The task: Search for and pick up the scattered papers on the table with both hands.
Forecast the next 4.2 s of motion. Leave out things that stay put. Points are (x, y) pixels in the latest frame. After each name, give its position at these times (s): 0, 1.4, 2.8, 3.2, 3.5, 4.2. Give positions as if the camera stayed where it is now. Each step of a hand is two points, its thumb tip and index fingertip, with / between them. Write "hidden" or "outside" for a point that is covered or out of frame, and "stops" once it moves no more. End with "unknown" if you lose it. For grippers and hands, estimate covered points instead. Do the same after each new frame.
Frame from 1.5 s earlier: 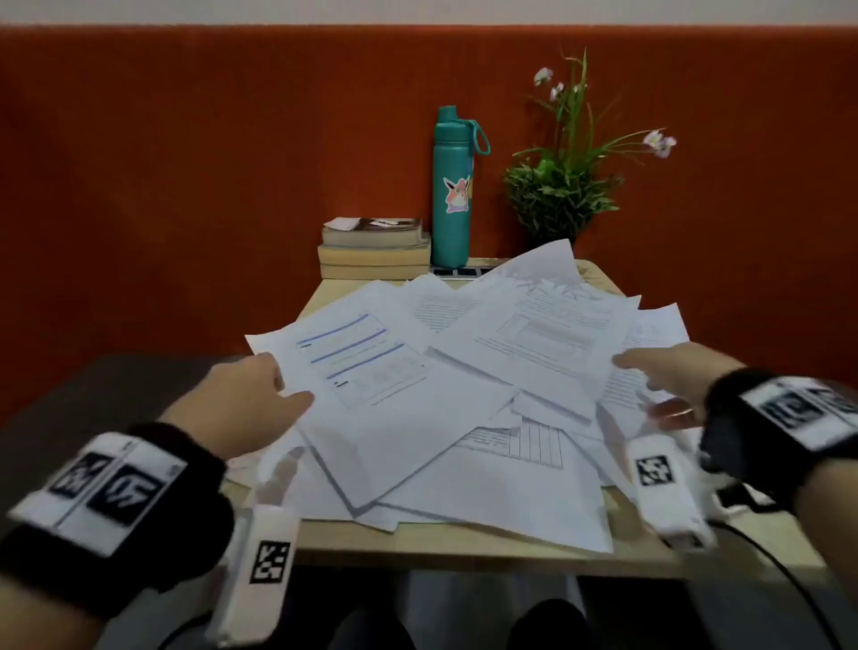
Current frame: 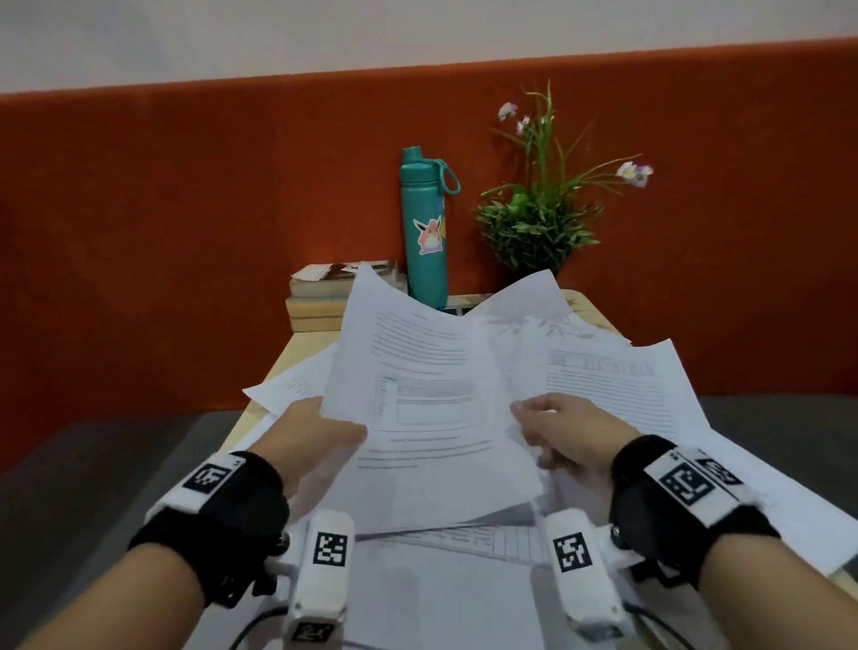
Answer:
stack of printed papers: (426, 409) (369, 428) (366, 399) (370, 396) (374, 406) (376, 426)
fanned bunch of printed pages: (603, 389) (515, 387) (503, 268) (514, 273) (551, 234) hidden
left hand: (360, 434)/(363, 419) (299, 463)/(306, 444) (310, 438)/(323, 407) (324, 430)/(337, 407) (318, 442)/(339, 408) (315, 460)/(328, 422)
right hand: (510, 407)/(519, 417) (502, 383)/(535, 391) (579, 297)/(573, 293) (571, 332)/(567, 315) (583, 319)/(589, 308) (533, 391)/(594, 394)

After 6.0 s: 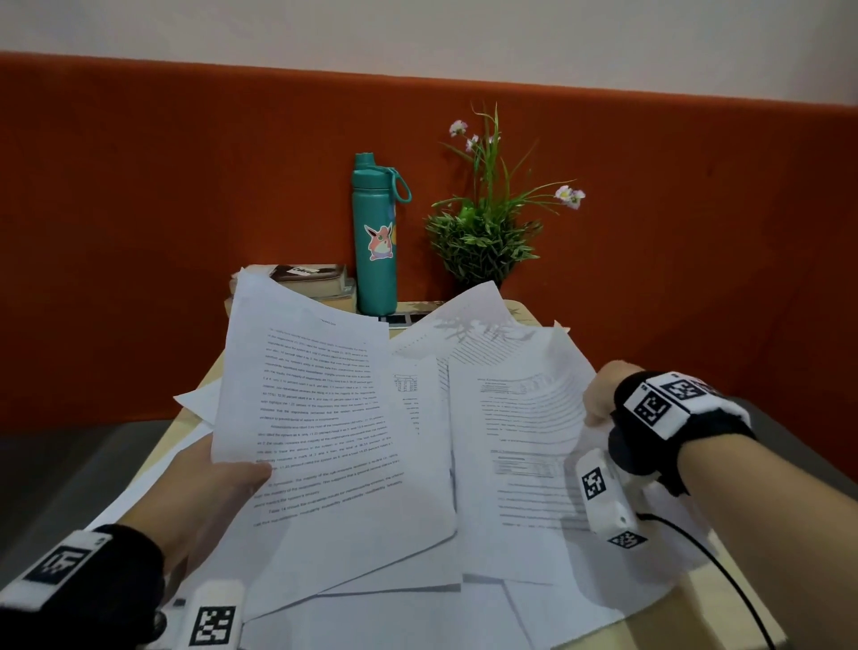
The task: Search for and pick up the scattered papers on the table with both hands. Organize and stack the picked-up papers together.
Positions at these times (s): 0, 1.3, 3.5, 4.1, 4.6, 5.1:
stack of printed papers: (338, 436) (336, 428) (370, 448) (376, 444) (397, 436) (393, 382)
bunch of pages with tables: (536, 456) (516, 218) hidden hidden hidden hidden
bunch of pages with contents list: (469, 328) (469, 328) (523, 369) (576, 224) hidden hidden
left hand: (264, 472)/(276, 444) (281, 462)/(293, 416) (294, 480)/(306, 439) (299, 472)/(311, 432) (306, 445)/(316, 428) (333, 414)/(330, 383)
right hand: (581, 417)/(596, 409) (605, 173)/(586, 161) (578, 375)/(579, 374) (637, 207)/(630, 211) (505, 413)/(507, 402) (469, 374)/(490, 373)

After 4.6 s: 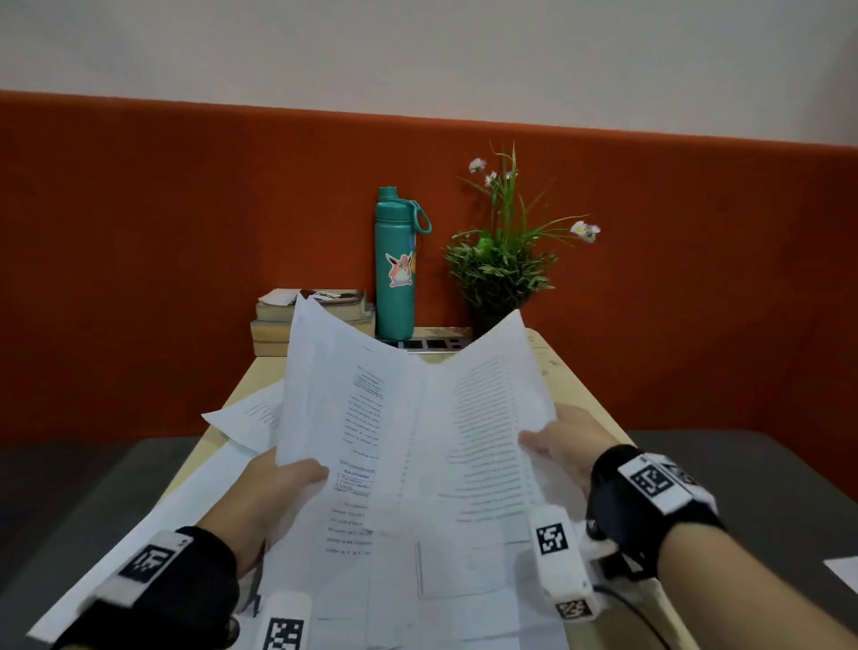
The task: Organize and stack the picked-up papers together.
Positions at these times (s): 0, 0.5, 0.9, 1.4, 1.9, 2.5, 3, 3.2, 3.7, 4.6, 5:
stack of printed papers: (416, 462) (413, 408) (497, 418) (519, 435) (518, 439) (517, 438) (518, 439) (515, 436) (510, 424) (497, 429) (494, 431)
bunch of pages with diagram: (252, 415) (252, 415) (326, 406) (343, 401) (352, 405) (351, 411) (348, 402) (343, 383) (294, 234) hidden hidden
bunch of pages with grid form: hidden hidden hidden hidden hidden hidden hidden hidden (326, 500) (317, 465) (324, 458)
left hand: (329, 469)/(337, 452) (357, 439)/(354, 408) (329, 396)/(320, 398) (353, 458)/(261, 420) (339, 428)/(292, 417) (316, 432)/(295, 404) (331, 425)/(327, 425) (308, 398)/(309, 408) (238, 277)/(231, 262) (303, 430)/(271, 448) (338, 459)/(322, 457)
right hand: (522, 442)/(523, 431) (488, 403)/(507, 402) (545, 428)/(533, 403) (551, 448)/(547, 421) (550, 452)/(543, 423) (545, 457)/(546, 428) (555, 459)/(549, 431) (557, 459)/(553, 432) (536, 436)/(531, 406) (541, 452)/(541, 426) (534, 452)/(533, 431)

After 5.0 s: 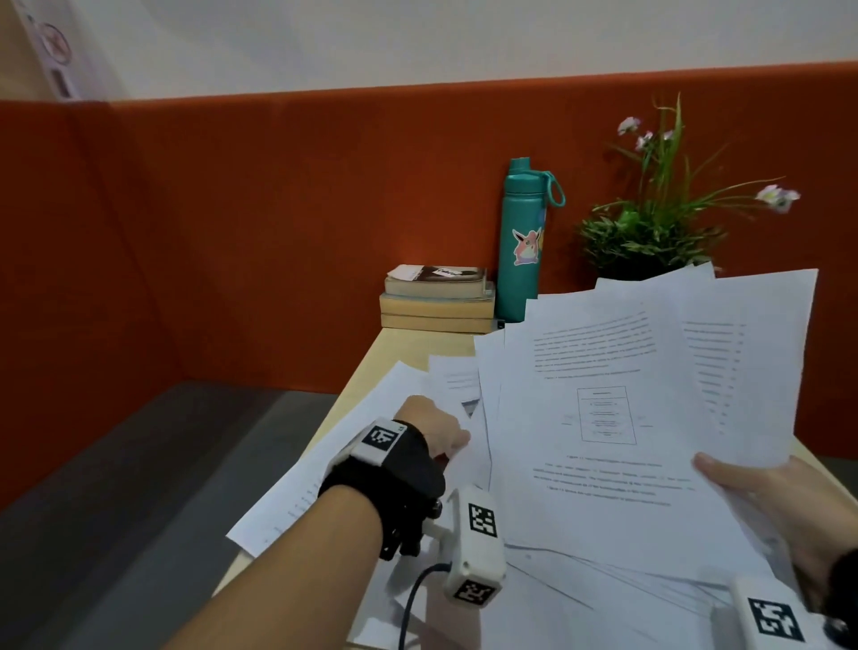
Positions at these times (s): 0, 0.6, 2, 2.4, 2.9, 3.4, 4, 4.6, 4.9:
stack of printed papers: (633, 429) (633, 432) (589, 383) (570, 407) (620, 425) (619, 427) (658, 402) (554, 414) (489, 428)
printed text sheet: hidden (459, 592) (459, 592) (459, 592) (459, 592) (435, 485) (429, 272) hidden hidden
left hand: (461, 432)/(443, 428) (417, 437)/(411, 423) (462, 341)/(447, 338) (510, 390)/(482, 357) (425, 467)/(360, 412) (400, 453)/(331, 399) (352, 257)/(344, 257) (467, 425)/(448, 398) (429, 408)/(434, 382)
right hand: (686, 459)/(683, 435) (698, 467)/(686, 448) (666, 402)/(660, 378) (648, 379)/(635, 372) (661, 446)/(666, 433) (666, 450)/(665, 436) (705, 420)/(710, 403) (625, 413)/(600, 394) (551, 401)/(541, 386)

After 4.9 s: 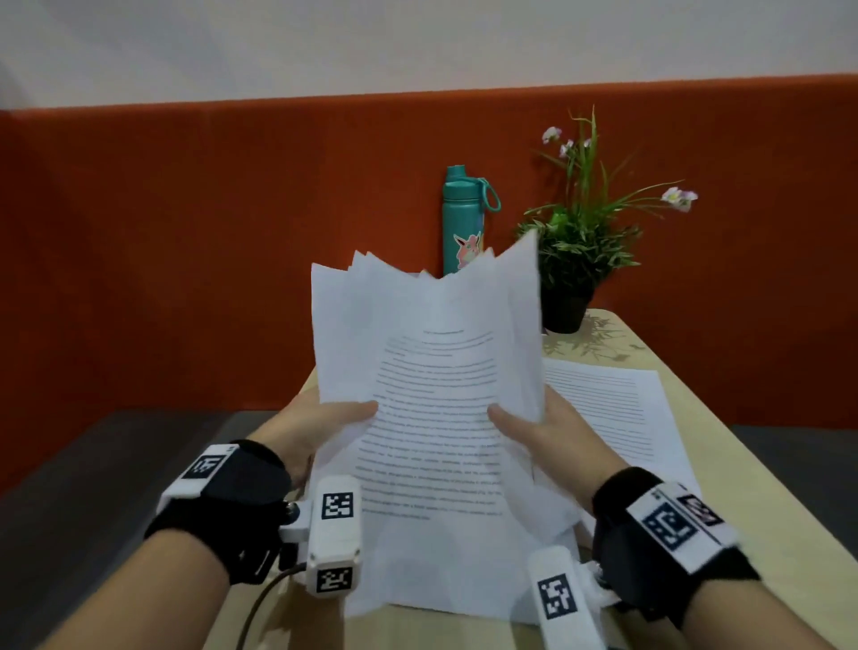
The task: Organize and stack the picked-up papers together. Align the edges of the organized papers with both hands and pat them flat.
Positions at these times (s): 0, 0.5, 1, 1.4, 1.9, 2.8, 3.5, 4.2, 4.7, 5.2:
stack of printed papers: (436, 429) (402, 446) (423, 454) (414, 451) (448, 411) (499, 302) (496, 249) (501, 296) (491, 313) (493, 269)
printed text sheet: (610, 422) (589, 450) (559, 266) (471, 390) hidden hidden hidden hidden hidden hidden
left hand: (377, 415)/(381, 389) (341, 435)/(347, 413) (365, 441)/(360, 398) (362, 394)/(357, 393) (386, 425)/(392, 378) (438, 235)/(420, 208) (417, 217)/(375, 172) (458, 181)/(366, 33) (555, 260)/(540, 125) (433, 167)/(430, 154)
right hand: (490, 397)/(482, 383) (614, 451)/(663, 481) (600, 259)/(588, 248) (538, 399)/(532, 400) (500, 399)/(570, 388) (605, 195)/(624, 187) (545, 174)/(594, 153) (541, 279)/(549, 251) (532, 270)/(529, 261) (578, 285)/(640, 266)

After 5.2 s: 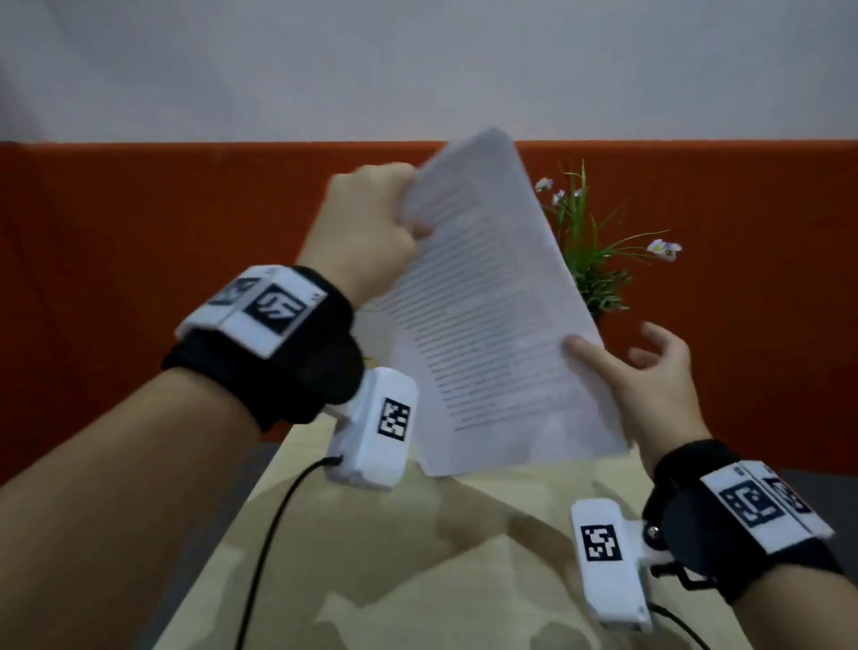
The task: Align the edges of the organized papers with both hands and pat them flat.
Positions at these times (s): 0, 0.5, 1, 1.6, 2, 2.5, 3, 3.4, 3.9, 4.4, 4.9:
stack of printed papers: (489, 315) (475, 293) (476, 401) (473, 404) (481, 411) (503, 420) (494, 347) (477, 335) (478, 366) (472, 358) (485, 321)
left hand: (435, 221)/(432, 209) (345, 264)/(342, 244) (384, 343)/(354, 319) (378, 367)/(351, 348) (418, 342)/(377, 249) (492, 374)/(475, 286) (441, 294)/(434, 296) (418, 290)/(398, 273) (396, 315)/(393, 307) (372, 347)/(383, 339) (407, 273)/(427, 273)
right hand: (570, 333)/(629, 314) (576, 326)/(597, 300) (577, 342)/(596, 325) (577, 353)/(585, 345) (561, 381)/(565, 367) (561, 384)/(560, 370) (593, 334)/(634, 313) (541, 304)/(549, 286) (578, 316)/(576, 305) (573, 325)/(565, 319) (543, 267)/(661, 166)

